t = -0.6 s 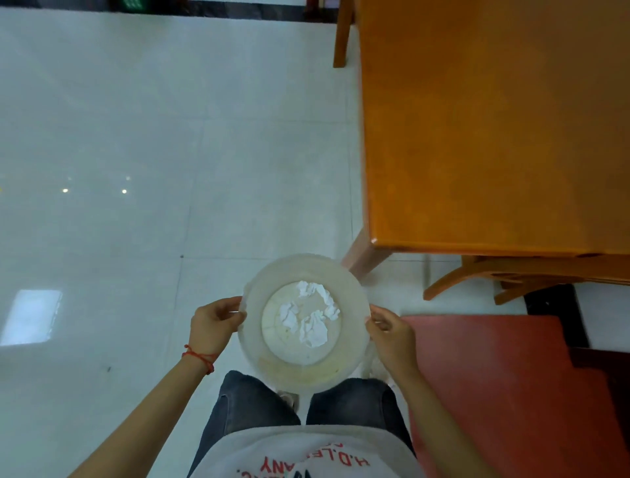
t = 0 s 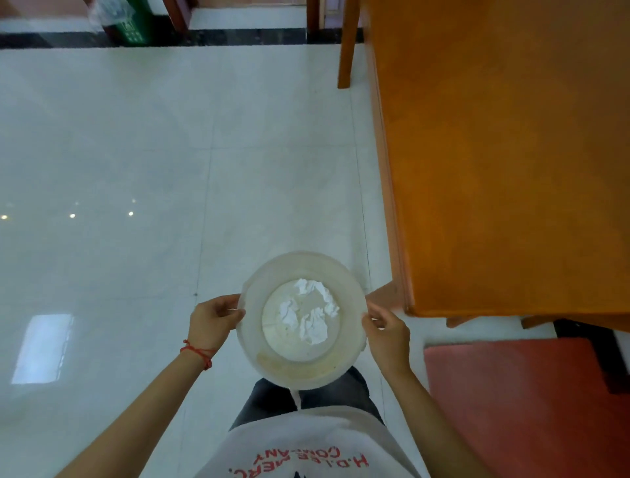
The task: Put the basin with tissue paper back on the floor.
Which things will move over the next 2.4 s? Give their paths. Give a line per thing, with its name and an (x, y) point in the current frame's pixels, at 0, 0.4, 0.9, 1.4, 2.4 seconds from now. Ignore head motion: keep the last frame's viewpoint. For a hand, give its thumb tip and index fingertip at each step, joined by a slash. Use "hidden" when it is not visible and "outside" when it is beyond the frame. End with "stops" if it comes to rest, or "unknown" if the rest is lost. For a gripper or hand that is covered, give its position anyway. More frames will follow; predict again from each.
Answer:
translucent plastic basin with tissue paper: (302, 320) (304, 272) (307, 244) (316, 260) (323, 276)
left hand: (241, 312)/(243, 297) (254, 250)/(257, 242) (279, 214)/(283, 212) (295, 236)/(300, 232) (303, 258)/(308, 254)
right hand: (363, 313)/(364, 301) (358, 278)/(358, 269) (343, 275)/(347, 270) (343, 284)/(346, 282) (339, 297)/(342, 296)

